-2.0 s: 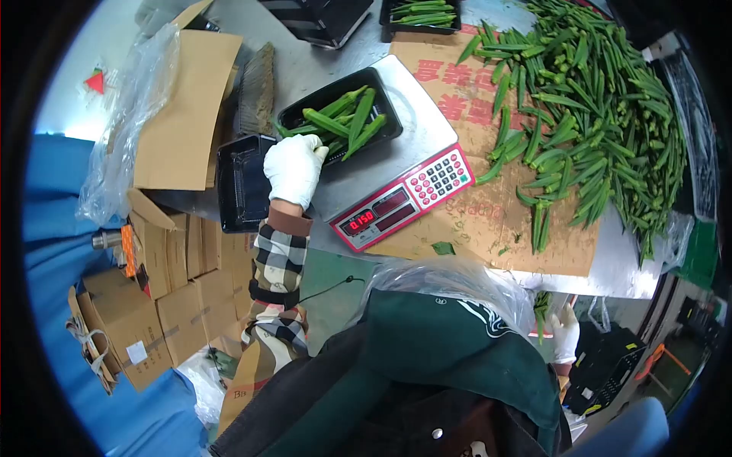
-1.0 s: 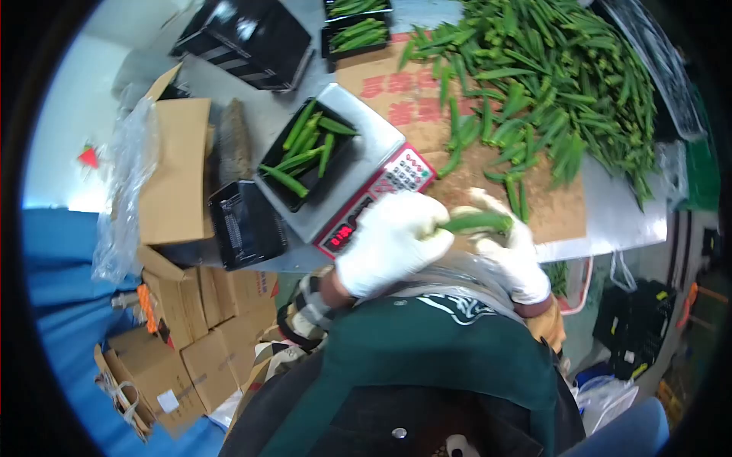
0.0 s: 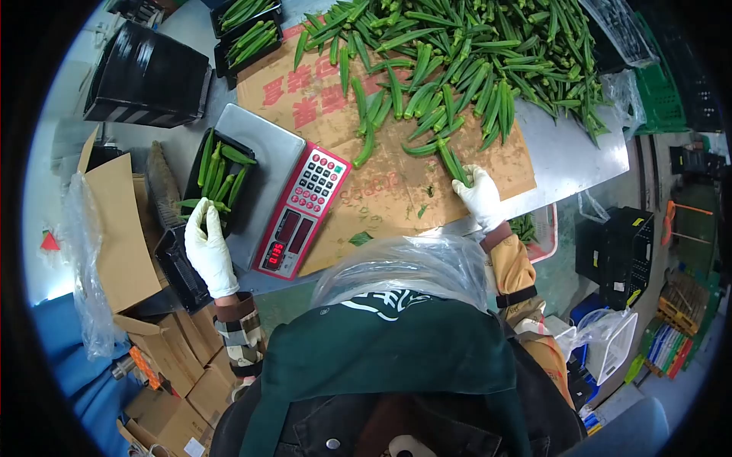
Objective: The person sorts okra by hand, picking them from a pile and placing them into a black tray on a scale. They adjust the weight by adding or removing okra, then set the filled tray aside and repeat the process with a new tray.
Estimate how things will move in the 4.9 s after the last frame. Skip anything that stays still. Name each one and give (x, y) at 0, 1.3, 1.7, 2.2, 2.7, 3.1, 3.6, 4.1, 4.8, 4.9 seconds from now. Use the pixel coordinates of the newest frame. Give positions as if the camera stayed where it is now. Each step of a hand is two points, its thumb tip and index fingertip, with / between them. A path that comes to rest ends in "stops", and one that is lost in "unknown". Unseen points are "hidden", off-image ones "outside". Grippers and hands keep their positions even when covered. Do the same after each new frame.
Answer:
black plastic tray: (220, 181) (220, 181) (220, 181) (220, 181) (220, 181) (214, 183) (218, 174) (221, 174) (240, 55) (242, 45)
small bunch of okra pods: (453, 163) (368, 178) (331, 206) (213, 184) (215, 191) (215, 187) (223, 168) (224, 173) (242, 59) (244, 48)
okra pod: (460, 171) (387, 175) (400, 174) (522, 185) hidden hidden hidden hidden hidden hidden
left hand: (211, 210)/(205, 201) (358, 195)/(349, 170) (336, 192)/(357, 186) (196, 191)/(184, 183) (170, 228)/(168, 221) (204, 215)/(187, 211) (218, 168)/(201, 153) (206, 177)/(181, 170) (209, 88)/(213, 87) (216, 72)/(218, 71)
right hand: (455, 182)/(464, 169) (376, 205)/(371, 185) (392, 204)/(381, 185) (507, 193)/(506, 183) (491, 220)/(505, 208) (472, 223)/(499, 202) stops

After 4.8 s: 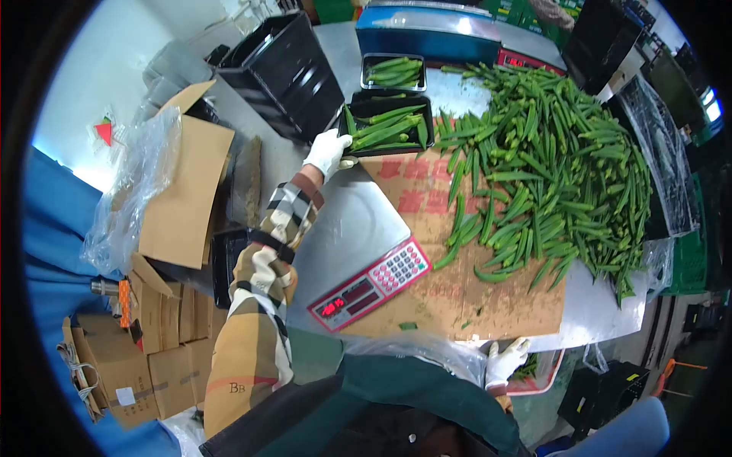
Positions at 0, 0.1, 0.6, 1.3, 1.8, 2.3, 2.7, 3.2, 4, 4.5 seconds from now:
black plastic tray: (389, 126) (388, 114) (380, 110) stops
black plastic tray: (229, 265) (229, 265) (229, 265) (220, 249) (345, 237) (335, 232) stops
small bunch of okra pods: (387, 129) (387, 116) (379, 111) stops
okra pod: hidden hidden hidden hidden hidden hidden hidden (494, 309) (482, 266) (450, 232)
left hand: (351, 138)/(352, 137) (357, 124)/(358, 123) (282, 161)/(281, 146) (221, 256)/(217, 249) (415, 262)/(418, 237) (513, 229)/(506, 223) (498, 253)/(496, 245) (499, 318)/(498, 308) (483, 261)/(488, 250) (465, 221)/(465, 225)
right hand: (494, 346)/(526, 338) (494, 347)/(526, 339) (493, 346)/(525, 337) (499, 345)/(528, 334) (484, 287)/(492, 276) (542, 301)/(551, 290) (507, 269)/(518, 245) (495, 317)/(505, 302) (512, 343)/(524, 331) (527, 331)/(537, 322)

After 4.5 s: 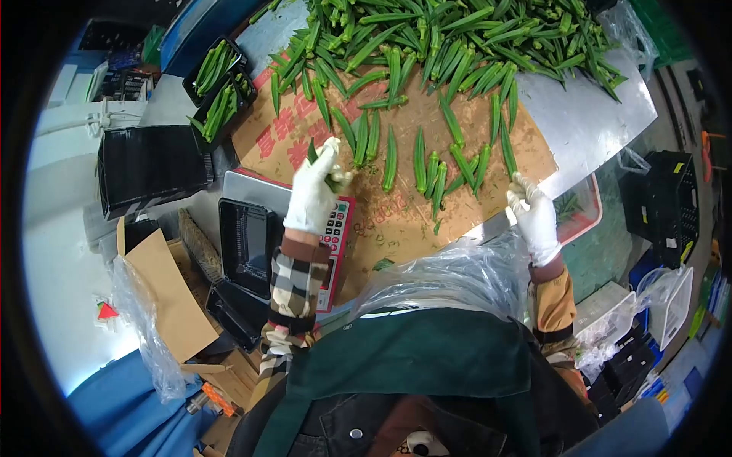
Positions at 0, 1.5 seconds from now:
okra pod: (321, 167) (326, 130)
long okra pod: (508, 151) (526, 182)
left hand: (326, 144)/(334, 146) (343, 140)/(326, 132)
right hand: (508, 196)/(517, 176) (515, 171)/(518, 169)

